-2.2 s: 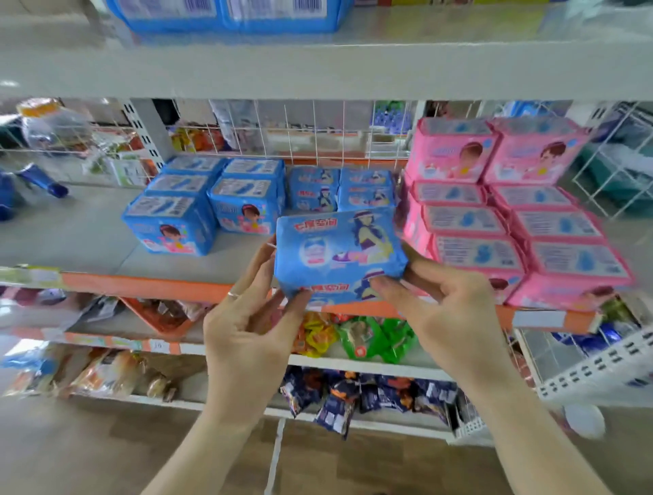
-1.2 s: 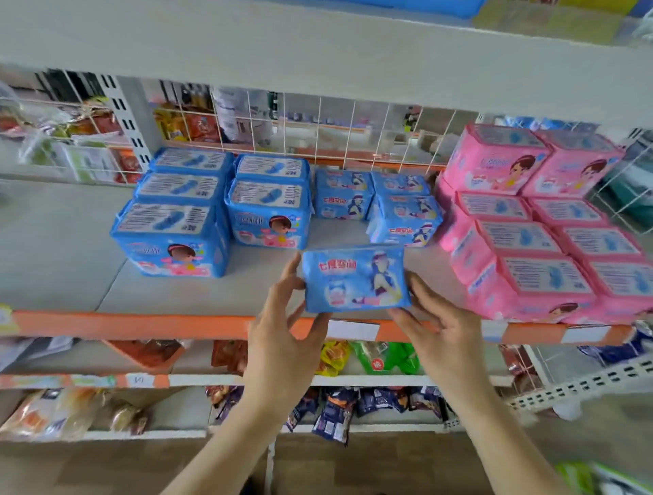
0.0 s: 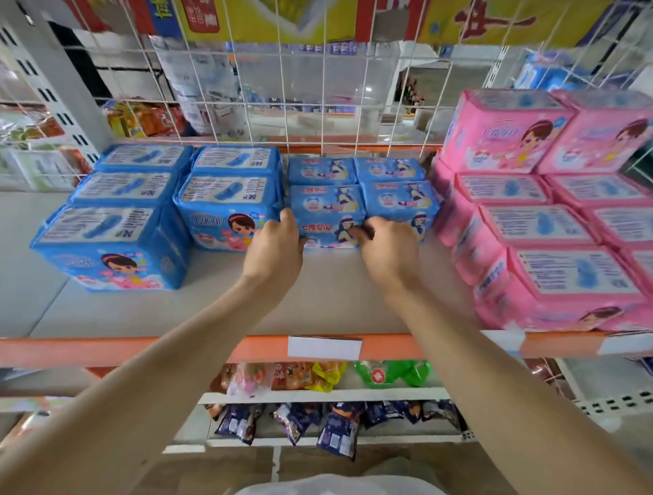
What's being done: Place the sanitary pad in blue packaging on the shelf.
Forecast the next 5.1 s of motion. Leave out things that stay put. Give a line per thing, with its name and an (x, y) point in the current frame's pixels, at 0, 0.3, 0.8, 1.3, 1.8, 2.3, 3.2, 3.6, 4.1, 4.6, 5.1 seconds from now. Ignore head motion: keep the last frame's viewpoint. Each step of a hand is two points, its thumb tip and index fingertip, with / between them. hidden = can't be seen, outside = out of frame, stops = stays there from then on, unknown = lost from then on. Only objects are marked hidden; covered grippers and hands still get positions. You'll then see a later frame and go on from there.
left hand: (301, 235)/(287, 221) (295, 231)/(283, 228) (300, 244)/(326, 202) (312, 212)/(334, 181) (346, 272)/(342, 228) (316, 324)/(304, 241) outside/(581, 415) unknown
right hand: (353, 226)/(364, 231) (362, 219)/(374, 228) (385, 230)/(389, 196) (378, 215)/(383, 189) (377, 239)/(400, 193) (332, 288)/(364, 231) unknown

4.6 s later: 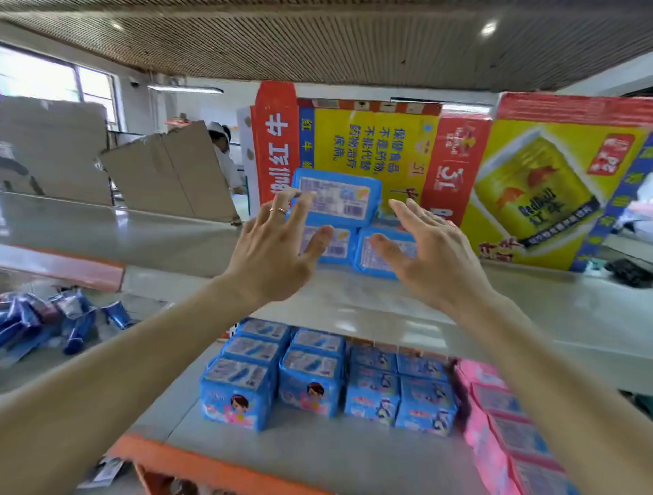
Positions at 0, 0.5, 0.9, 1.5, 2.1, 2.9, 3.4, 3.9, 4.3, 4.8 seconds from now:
blue sanitary pad pack with cartoon girl: (336, 197) (334, 197) (341, 185) (500, 368) outside outside outside outside outside outside
left hand: (329, 226)/(312, 195) (296, 194)/(294, 212) (301, 166)/(292, 183) (465, 365)/(474, 345) outside outside outside outside outside outside
right hand: (372, 234)/(392, 193) (354, 178)/(378, 165) (395, 186)/(394, 193) (574, 418)/(541, 344) outside outside outside outside outside outside

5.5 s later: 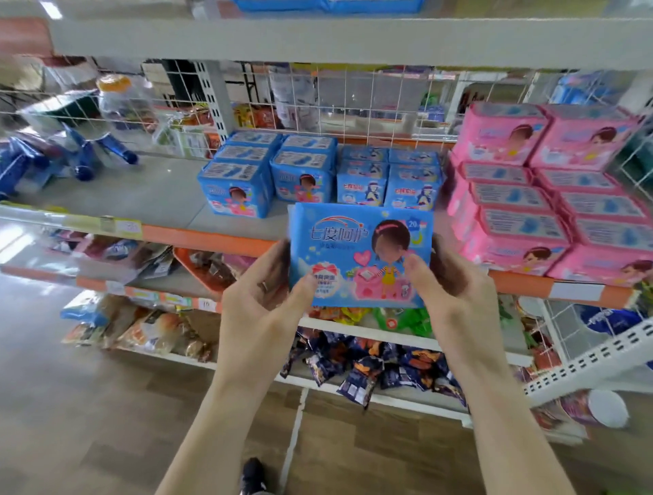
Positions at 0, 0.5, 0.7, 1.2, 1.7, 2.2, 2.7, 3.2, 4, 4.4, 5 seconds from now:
blue sanitary pad pack with cartoon girl: (360, 255) (243, 225) (230, 228) (274, 205) (298, 205) (295, 194) (296, 191) (297, 189) (292, 186) (293, 185) (296, 190)
left hand: (314, 280)/(296, 240) (211, 248)/(198, 207) (202, 249)/(198, 211) (245, 220)/(246, 200) (275, 219)/(272, 211) (220, 197)/(194, 179) (224, 201)/(218, 194) (228, 196)/(221, 191) (237, 196)/(224, 174) (241, 194)/(227, 175) (227, 200)/(211, 177)
right hand: (406, 258)/(399, 238) (264, 242)/(280, 221) (233, 239)/(259, 225) (282, 219)/(300, 204) (305, 216)/(320, 205) (284, 207)/(337, 187) (290, 203)/(324, 184) (288, 202)/(323, 185) (266, 200)/(286, 171) (268, 200)/(285, 170) (284, 202)/(329, 180)

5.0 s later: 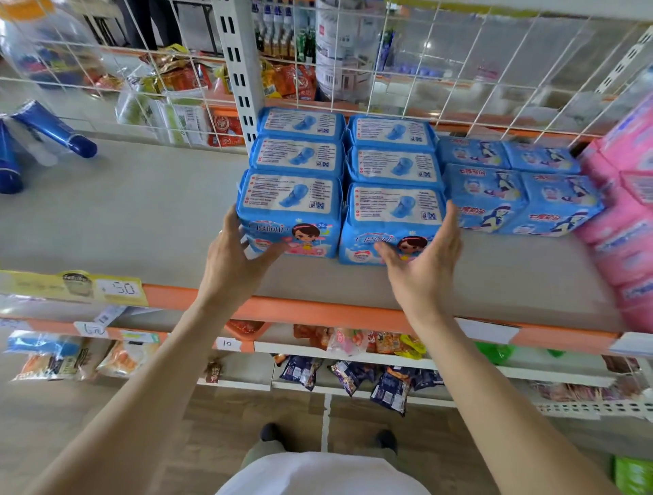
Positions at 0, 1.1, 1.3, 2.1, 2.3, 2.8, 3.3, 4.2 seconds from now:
left hand: (286, 243)/(250, 201) (291, 269)/(269, 213) (315, 299)/(302, 235) unknown
right hand: (377, 242)/(449, 208) (364, 252)/(419, 203) (366, 268)/(418, 209) unknown

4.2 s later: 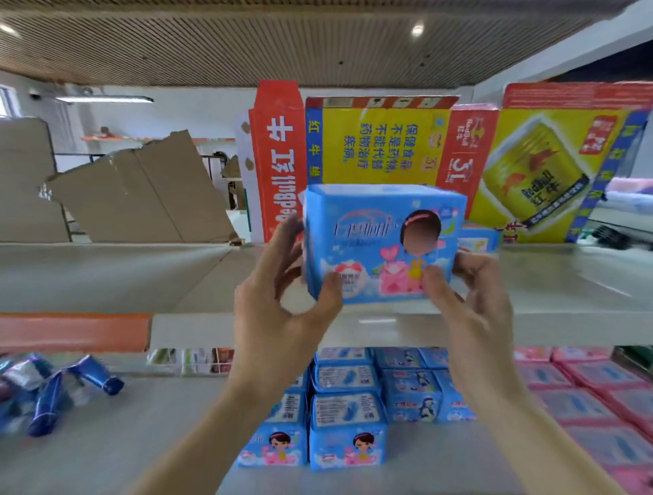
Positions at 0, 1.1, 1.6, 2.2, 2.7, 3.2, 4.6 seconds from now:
blue sanitary pad pack with cartoon girl: (383, 243) outside outside outside outside outside outside
left hand: (345, 276)/(304, 218) outside unknown
right hand: (429, 269)/(444, 266) outside unknown

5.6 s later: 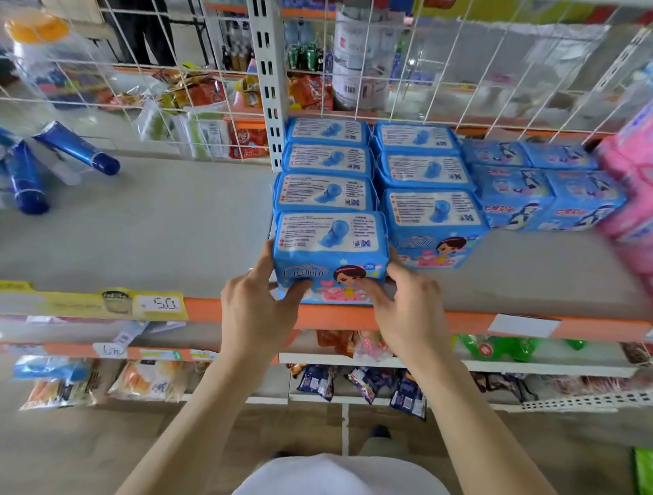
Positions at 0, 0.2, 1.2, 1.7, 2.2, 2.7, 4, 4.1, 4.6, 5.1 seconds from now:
left hand: (311, 274)/(276, 228) (309, 275)/(276, 228) (308, 278)/(275, 232) (309, 283)/(277, 233) (305, 292)/(293, 250) (309, 292)/(291, 249) (306, 291)/(280, 241) (306, 290)/(278, 244) (310, 294)/(291, 222) (354, 316)/(355, 219)
right hand: (351, 281)/(372, 260) (352, 278)/(372, 256) (351, 283)/(371, 254) (357, 283)/(379, 249) (349, 281)/(369, 260) (357, 283)/(374, 281) (340, 294)/(376, 225) (343, 296)/(384, 221) (412, 262)/(456, 209) (370, 297)/(414, 207)

